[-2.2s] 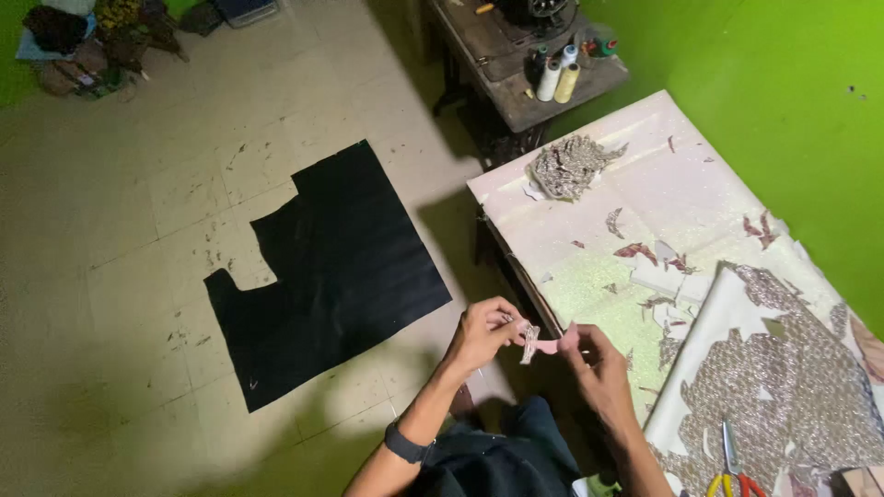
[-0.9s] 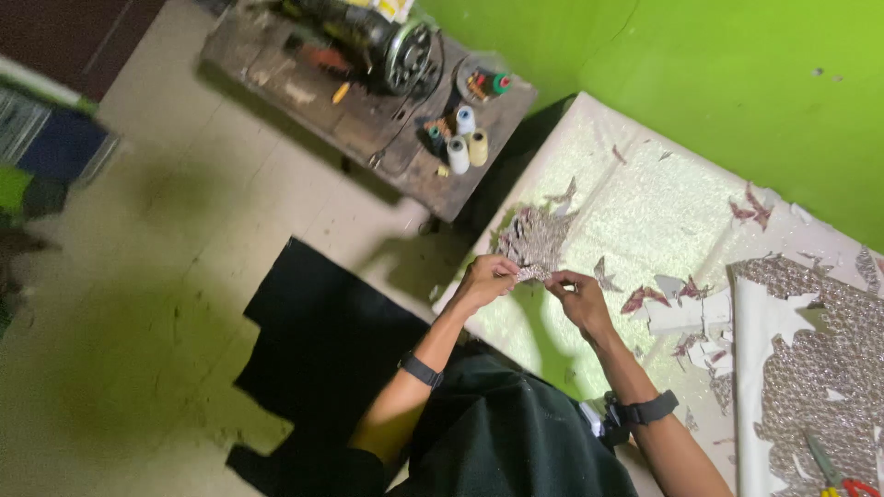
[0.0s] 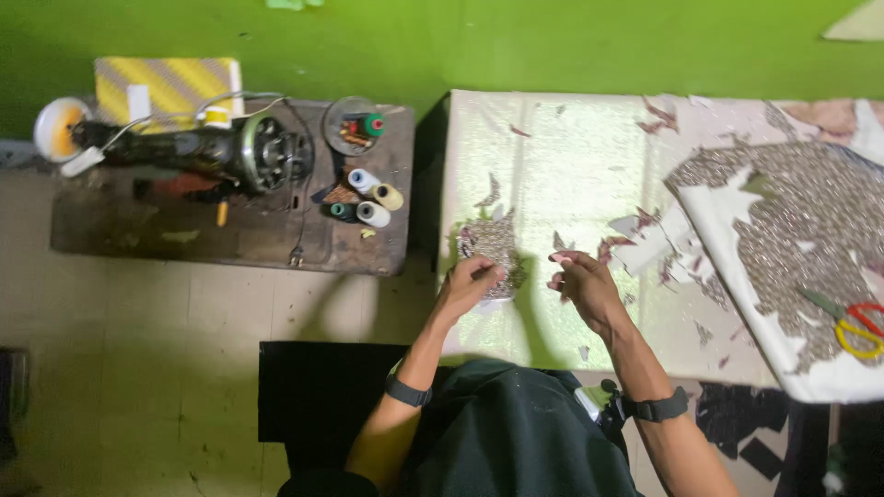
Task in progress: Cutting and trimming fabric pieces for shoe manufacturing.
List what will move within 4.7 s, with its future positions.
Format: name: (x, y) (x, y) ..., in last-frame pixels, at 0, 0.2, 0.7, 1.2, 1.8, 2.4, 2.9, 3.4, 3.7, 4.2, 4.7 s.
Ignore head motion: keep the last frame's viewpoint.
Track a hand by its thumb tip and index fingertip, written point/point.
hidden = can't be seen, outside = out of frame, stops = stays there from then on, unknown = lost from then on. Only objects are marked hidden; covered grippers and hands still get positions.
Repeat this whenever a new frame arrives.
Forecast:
pink paper template: (559, 257) (571, 292) (772, 414) outside outside outside outside outside outside outside outside
metallic patterned fabric sheet with white backing: (787, 255) (787, 255) (787, 255) (787, 255) (787, 255) (787, 255) (787, 255) (787, 255) (802, 235) (806, 240) (812, 242)
scissors with red and yellow handles: (848, 320) (848, 320) (848, 320) (848, 320) (848, 320) (868, 299) (840, 297) outside outside outside outside
left hand: (500, 271)/(499, 273) (568, 307)/(559, 295) (767, 426)/(764, 421) outside outside outside outside outside (841, 305)/(811, 285) (840, 282)/(791, 264) (870, 322)/(828, 312)
right hand: (564, 259)/(553, 257) (589, 284)/(585, 275) (789, 415)/(775, 412) outside outside outside outside outside outside outside outside

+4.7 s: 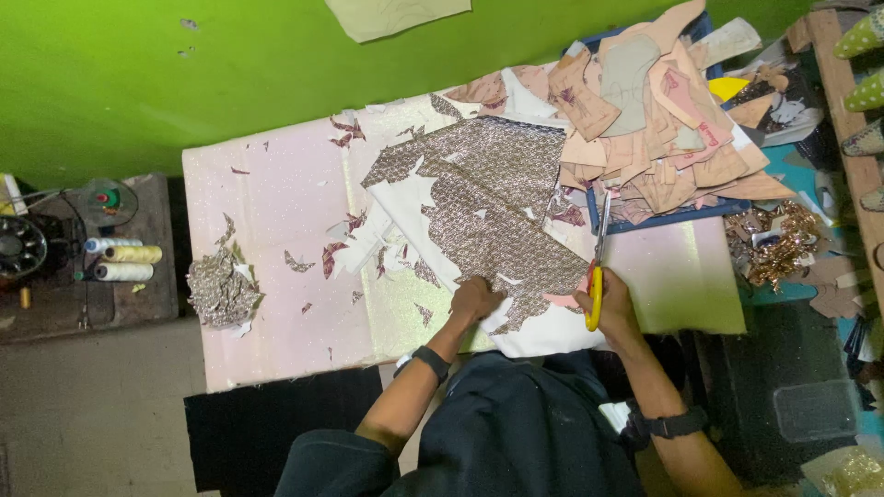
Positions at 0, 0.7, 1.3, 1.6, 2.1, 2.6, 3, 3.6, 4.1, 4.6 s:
pink paper template: (561, 300) (574, 306) (579, 306) (580, 306) (578, 306) (581, 304) (578, 302) (576, 304) (571, 305) (574, 296)
left hand: (506, 294)/(482, 291) (506, 282)/(508, 277) (506, 287)/(505, 264) (505, 281)/(509, 274) (495, 284)/(499, 267) (532, 244)/(529, 221) (524, 314)/(495, 281) (519, 293)/(507, 296) (507, 287)/(512, 290) (517, 275)/(509, 280)
right hand: (572, 294)/(582, 283) (586, 300)/(593, 286) (595, 301)/(600, 285) (594, 302)/(600, 285) (596, 300)/(602, 282) (596, 299)/(602, 283) (594, 296)/(597, 278) (590, 297)/(593, 280) (585, 296)/(587, 278) (587, 290)/(594, 276)

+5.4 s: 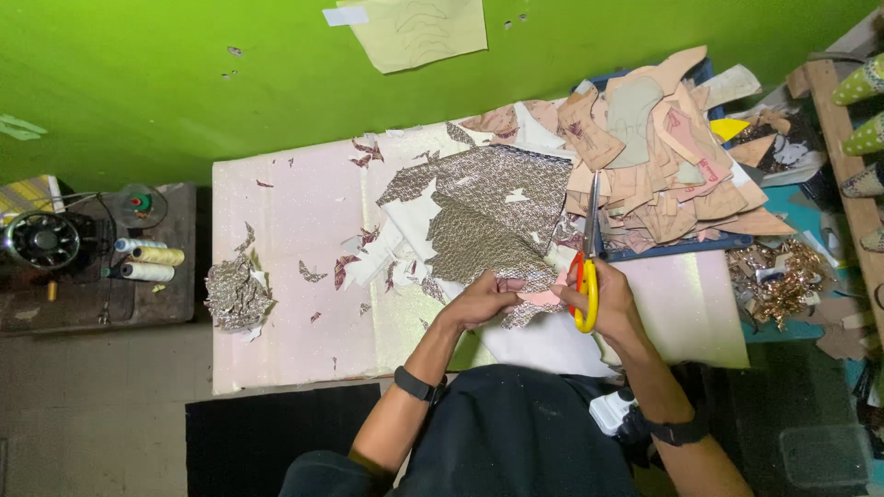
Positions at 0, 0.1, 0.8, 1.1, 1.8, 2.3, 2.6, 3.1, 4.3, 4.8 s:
pink paper template: (543, 295) (538, 295) (533, 287) (532, 259) (530, 243) (519, 254) (513, 254) (517, 254) stops
metallic patterned fabric sheet with white backing: (486, 235) (485, 235) (478, 228) (471, 227) (462, 212) stops
scissors with red and yellow handles: (587, 260) (576, 260) (557, 263) (579, 262) (615, 213) (573, 219) (571, 219) (570, 225) stops
left hand: (519, 301)/(526, 295) (513, 297)/(522, 294) (522, 289)/(523, 269) (514, 268)/(508, 242) (516, 260)/(518, 241) (503, 270)/(505, 252) (465, 247)/(510, 244) (501, 264)/(505, 239) (508, 266)/(506, 243) (510, 267)/(507, 242)
right hand: (555, 291)/(571, 282) (551, 290)/(564, 279) (543, 285)/(560, 274) (564, 269)/(555, 272) (550, 237)/(581, 223) (521, 239)/(556, 226) (521, 237)/(554, 219) (523, 238)/(554, 225) (527, 243)/(557, 233) (530, 244)/(556, 239)

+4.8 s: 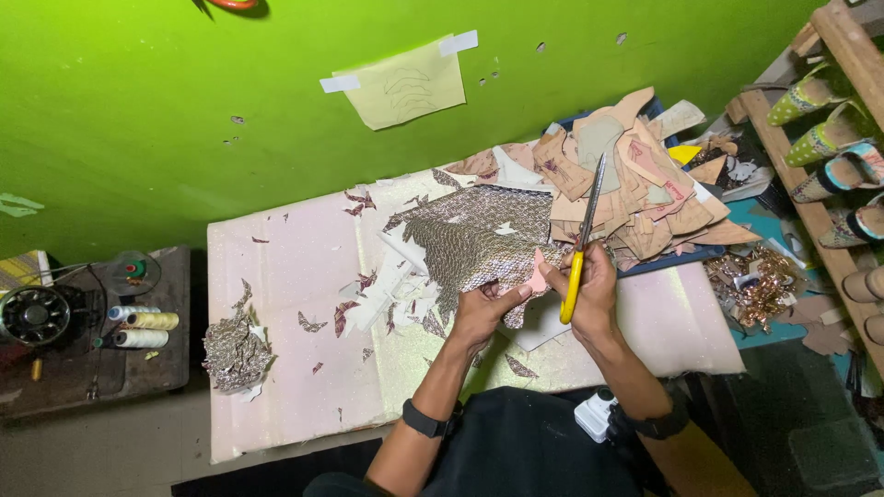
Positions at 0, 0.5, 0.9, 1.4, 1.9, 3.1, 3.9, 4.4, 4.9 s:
pink paper template: (536, 277) (534, 280) (527, 276) (533, 281) (535, 284) (516, 272) (524, 280) (525, 282) (528, 287)
scissors with red and yellow handles: (579, 250) (578, 248) (583, 249) (580, 250) (579, 251) (578, 308) (570, 328) stops
left hand: (527, 291)/(521, 268) (522, 296)/(519, 280) (514, 292)/(513, 279) (520, 297)/(519, 290) (521, 299)/(520, 288) (503, 287)/(504, 270) (509, 296)/(508, 294) (509, 298)/(507, 302) (513, 304)/(516, 297)
right hand: (543, 268)/(567, 262) (546, 266)/(568, 261) (556, 265)/(570, 265) (545, 271)/(567, 263) (542, 276)/(567, 263) (572, 321)/(573, 322) (570, 328)/(559, 350) (571, 329)/(568, 357) (575, 333)/(567, 357)

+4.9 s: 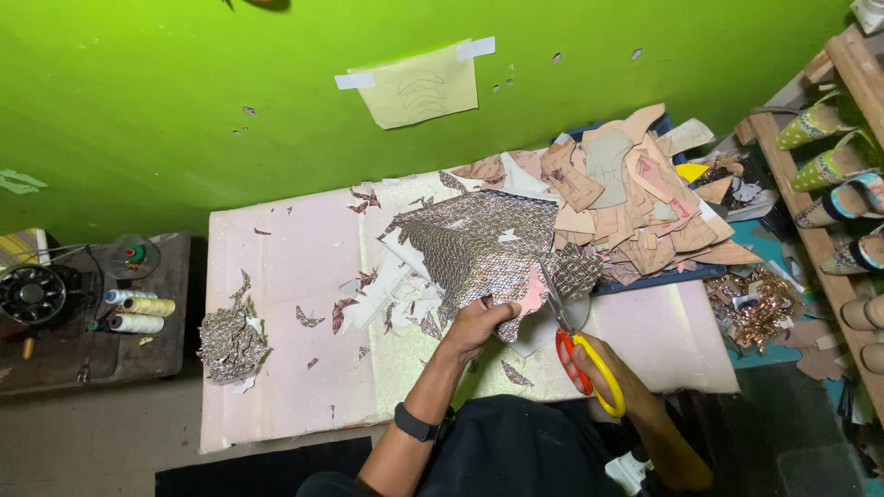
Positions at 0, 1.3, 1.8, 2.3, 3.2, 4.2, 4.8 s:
pink paper template: (532, 293) (529, 306) (525, 314) (517, 305) (515, 308) (557, 282) (521, 301)
metallic patterned fabric sheet with white backing: (481, 254) (487, 257) (486, 259) (488, 259) (475, 262) (536, 237) (531, 252)
scissors with red and yellow handles: (573, 340) (578, 343) (587, 349) (645, 366) (576, 311) (605, 229) (564, 249)
left hand: (515, 309)/(519, 302) (512, 318)/(514, 315) (506, 322)/(509, 314) (494, 313)/(499, 305) (495, 320)/(495, 316) (543, 292)/(531, 272) (523, 323)/(535, 317)
right hand: (578, 341)/(567, 364) (584, 344)/(574, 369) (598, 354)/(591, 378) (638, 403)/(634, 396) (549, 326)/(570, 317) (576, 262)/(594, 249) (537, 281)/(551, 269)

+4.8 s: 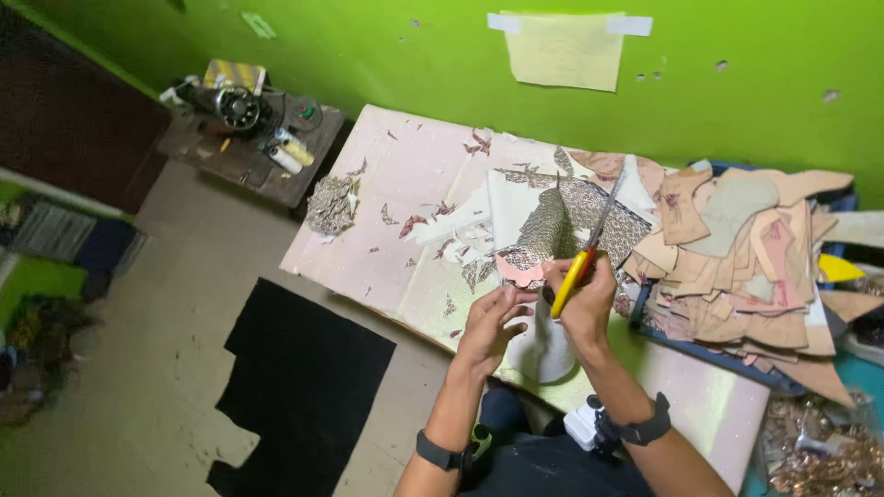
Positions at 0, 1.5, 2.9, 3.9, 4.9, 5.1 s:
pink paper template: (522, 273) (501, 283) (464, 253) (471, 277) (465, 283) (471, 288)
metallic patterned fabric sheet with white backing: (555, 237) (534, 234) (536, 228) (537, 234) stops
scissors with red and yellow handles: (587, 251) (568, 265) (528, 315) (541, 325) (549, 328) (556, 331)
left hand: (511, 290)/(529, 295) (502, 287)/(487, 272) (461, 254)/(450, 244) (470, 276)/(454, 248) (462, 285)/(445, 252) (467, 287)/(453, 255)
right hand: (546, 264)/(566, 262) (526, 280)/(546, 278) (538, 307)/(514, 341) (557, 316)/(530, 353) (562, 326)/(549, 356) (566, 330)/(557, 357)

